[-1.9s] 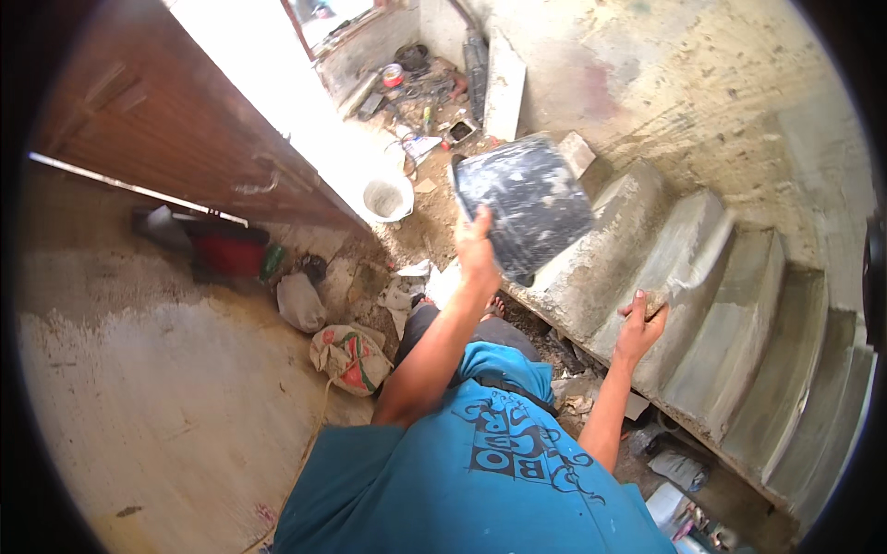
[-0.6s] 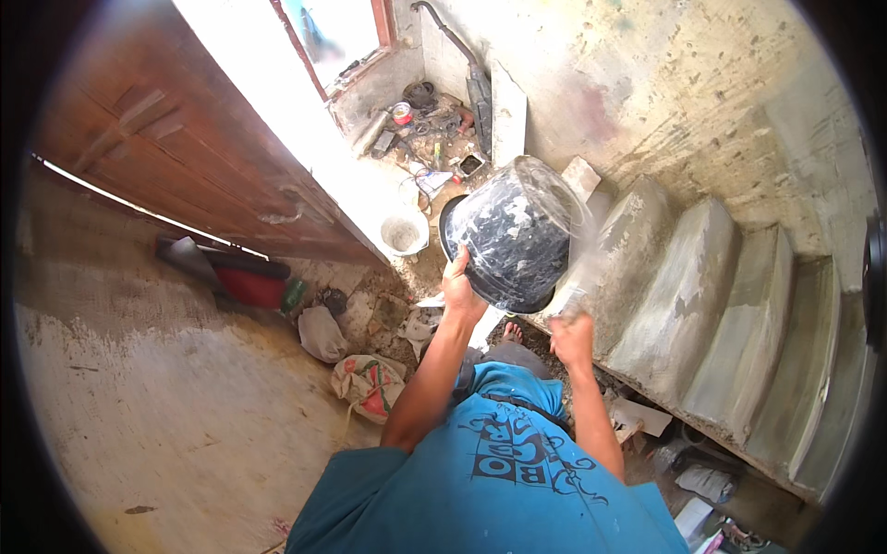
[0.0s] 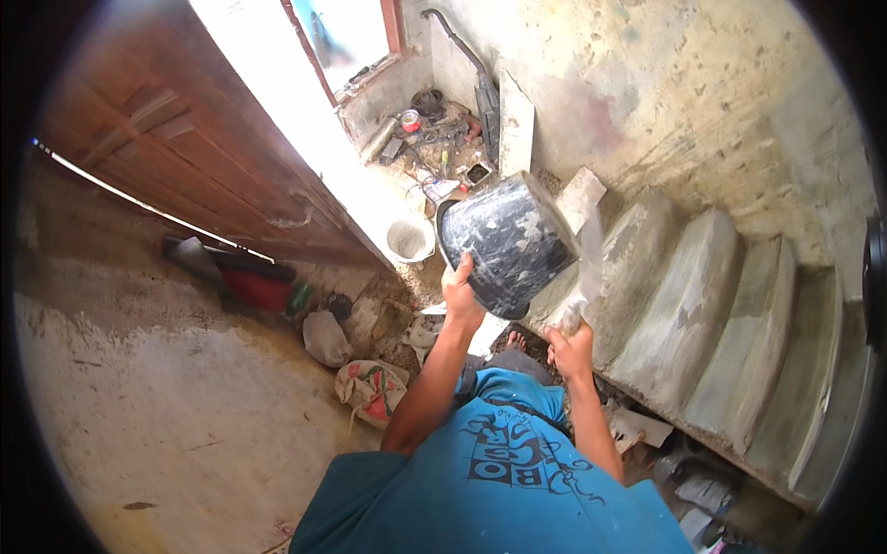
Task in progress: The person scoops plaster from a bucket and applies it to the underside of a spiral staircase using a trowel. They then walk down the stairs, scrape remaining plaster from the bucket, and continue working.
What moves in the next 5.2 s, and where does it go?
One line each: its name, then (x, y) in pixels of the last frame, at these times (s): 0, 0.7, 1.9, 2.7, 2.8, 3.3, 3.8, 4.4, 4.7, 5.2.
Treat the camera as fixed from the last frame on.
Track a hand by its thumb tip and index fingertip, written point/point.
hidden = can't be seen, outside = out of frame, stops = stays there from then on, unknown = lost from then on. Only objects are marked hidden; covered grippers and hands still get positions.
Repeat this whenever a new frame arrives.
black bucket with yellow handle: (504, 242) (503, 247) (504, 262) (583, 293) (589, 299) (558, 268) (509, 269) (499, 255) (492, 257) (488, 252)
metal trowel with wooden handle: (588, 274) (569, 274) (646, 309) (629, 323) (627, 325) (617, 333) (689, 343) (599, 319) (576, 325) (560, 326)
left hand: (466, 253)/(477, 243) (455, 256)/(469, 245) (445, 265)/(464, 257) (576, 385)/(593, 371) (581, 394)/(599, 376) (583, 339)/(571, 304) (493, 295)/(489, 277) (490, 293)/(486, 280) (488, 290)/(482, 280) (479, 281)/(470, 268)
right hand: (555, 326)/(562, 325) (548, 324)/(553, 330) (567, 320)/(567, 326) (592, 340)/(575, 329) (591, 347)/(573, 337) (607, 320)/(594, 315) (620, 324)/(616, 329) (556, 336)/(563, 345) (551, 336)/(558, 340) (546, 329)/(553, 332)

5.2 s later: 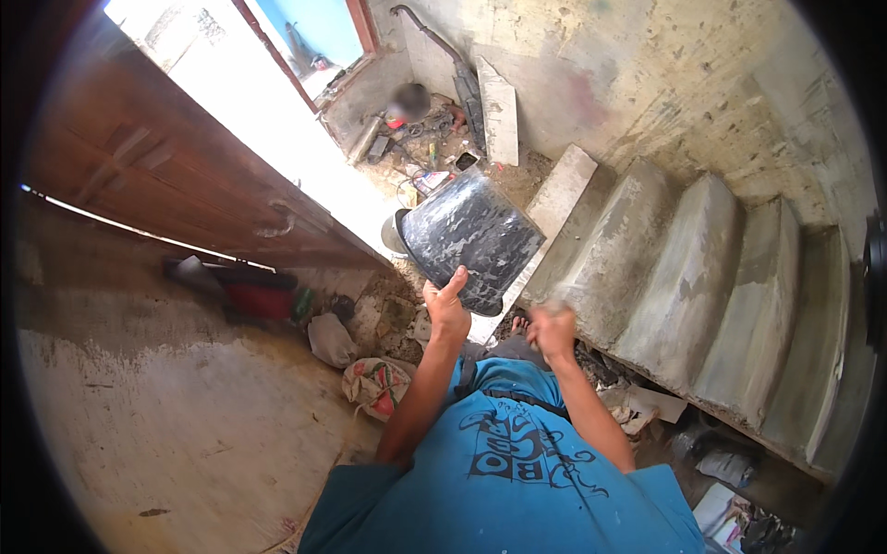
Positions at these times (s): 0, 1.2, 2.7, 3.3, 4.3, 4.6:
black bucket with yellow handle: (468, 238) (568, 262) (521, 226) (571, 234) (557, 292) (603, 323)
metal trowel with wooden handle: (552, 306) hidden (575, 332) (588, 367) (649, 314) (677, 375)
left hand: (462, 268)/(453, 256) (584, 377)/(595, 335) (553, 326)/(561, 293) (579, 345)/(593, 316) (520, 361)/(534, 355) (548, 369)/(566, 368)
right hand: (537, 311)/(545, 313) (577, 319)/(558, 309) (557, 331)/(557, 328) (607, 318)/(591, 314) (604, 342)/(618, 338) (628, 381)/(638, 381)

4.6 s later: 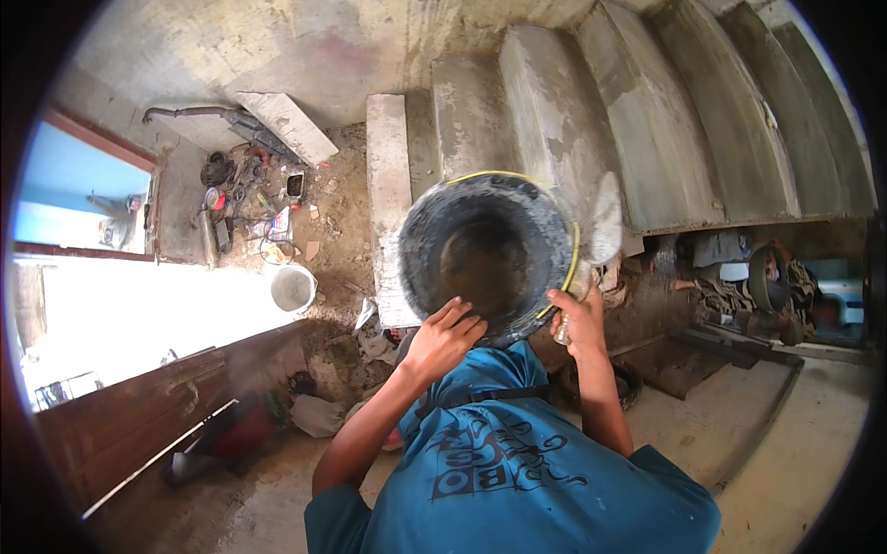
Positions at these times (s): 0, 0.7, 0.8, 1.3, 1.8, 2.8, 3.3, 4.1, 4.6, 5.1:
black bucket with yellow handle: (485, 258) (595, 184) (594, 186) stops
metal trowel with wooden handle: (599, 249) (672, 185) (664, 177) (622, 185) (614, 178) (610, 161) (617, 194) (615, 195) (601, 174) (602, 171)
left hand: (467, 337)/(482, 323) (576, 243)/(585, 233) (576, 246)/(588, 223) (551, 186)/(541, 190) (557, 180)/(554, 192) (560, 173)/(551, 185) stops
right hand: (551, 292)/(563, 281) (675, 232)/(683, 213) (686, 227)/(688, 205) (634, 175)/(636, 167) (622, 169)/(628, 169) (635, 161)/(645, 169) (615, 188)/(622, 192) (608, 194)/(617, 197) (616, 183)/(623, 188) (631, 169)/(635, 179)

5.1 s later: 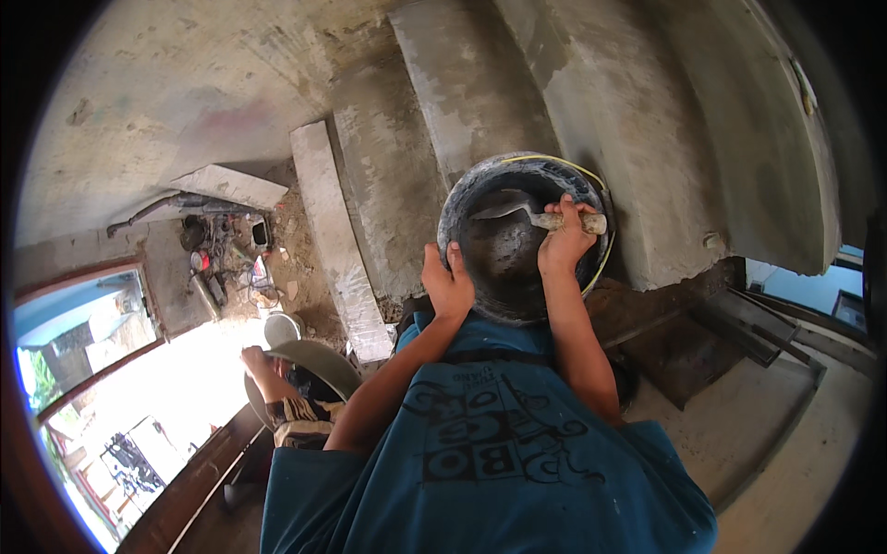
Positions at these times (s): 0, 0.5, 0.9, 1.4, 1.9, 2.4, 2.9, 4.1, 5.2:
metal trowel with wooden handle: (524, 211) (528, 212) (538, 219) (525, 200) (520, 201) (516, 233) (516, 227) (541, 258) (539, 256)
right hand: (569, 199)/(577, 211) (565, 185)/(571, 202) (565, 182)/(571, 198) (556, 168)/(563, 183) (550, 162)/(557, 176) (528, 180)/(540, 190) (513, 196)/(526, 205) (558, 289)/(571, 272) (558, 287)/(567, 269)

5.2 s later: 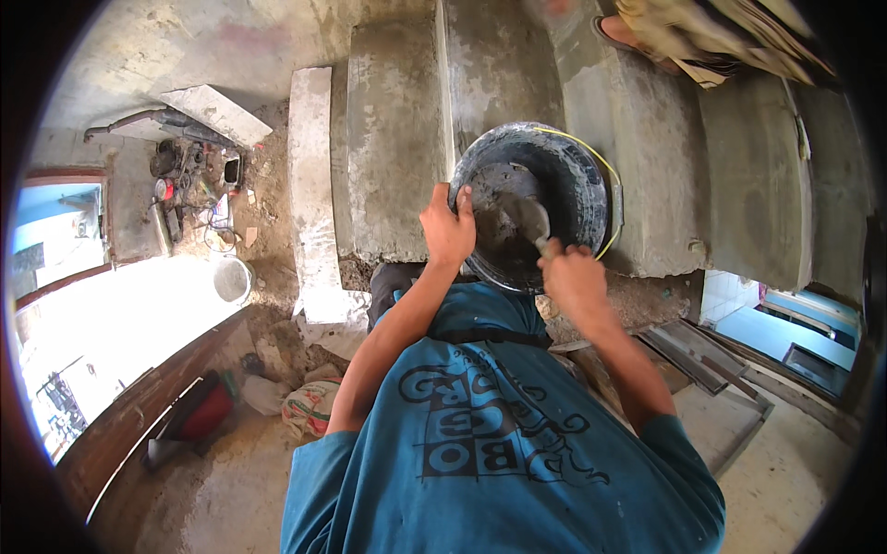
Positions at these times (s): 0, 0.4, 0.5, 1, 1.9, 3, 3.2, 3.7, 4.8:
metal trowel with wooden handle: (535, 227) (515, 249) (523, 237) (556, 220) (518, 248) (534, 249) (560, 214) (514, 255) (551, 226)
right hand: (549, 261)/(560, 246) (539, 266)/(549, 252) (541, 262)/(553, 250) (557, 260)/(569, 247) (540, 272)/(551, 257) (549, 278)/(563, 266) (556, 258)/(570, 246) (540, 283)/(549, 267) (563, 265)/(571, 250)

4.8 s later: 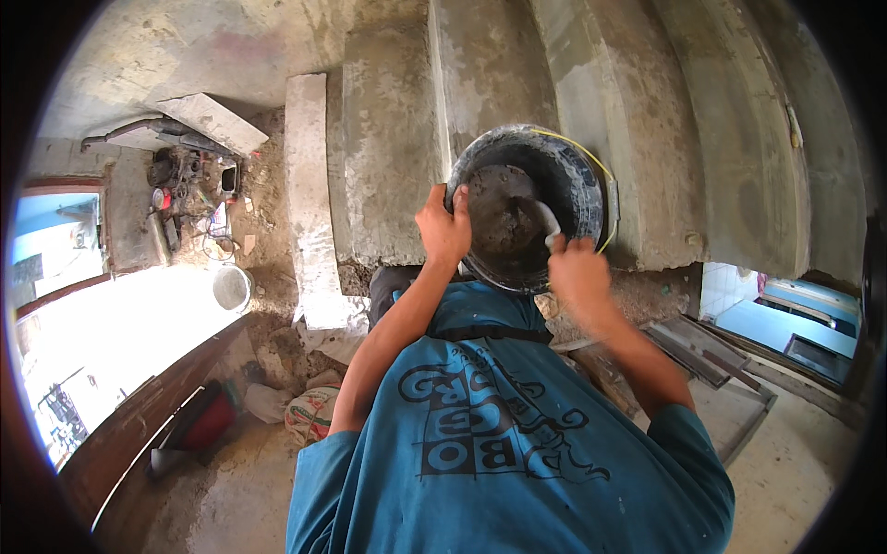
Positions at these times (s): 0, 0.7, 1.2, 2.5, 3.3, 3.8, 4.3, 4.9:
metal trowel with wooden handle: (547, 224) (559, 215) (545, 227) (528, 218) (496, 230) (518, 203) (520, 218) (524, 209)
left hand: (462, 188)/(451, 200) (463, 188)/(452, 198) (463, 188)/(453, 199) (462, 199)/(451, 188) (461, 168)/(446, 162) (468, 189)/(442, 164) (465, 169)/(436, 142) (461, 185)/(453, 142)
right hand: (561, 262)/(569, 247) (566, 255)/(574, 241) (560, 260)/(565, 248) (534, 245)/(545, 246) (516, 257)/(525, 240) (545, 240)/(556, 223) (538, 255)/(549, 242) (539, 230)/(547, 235)

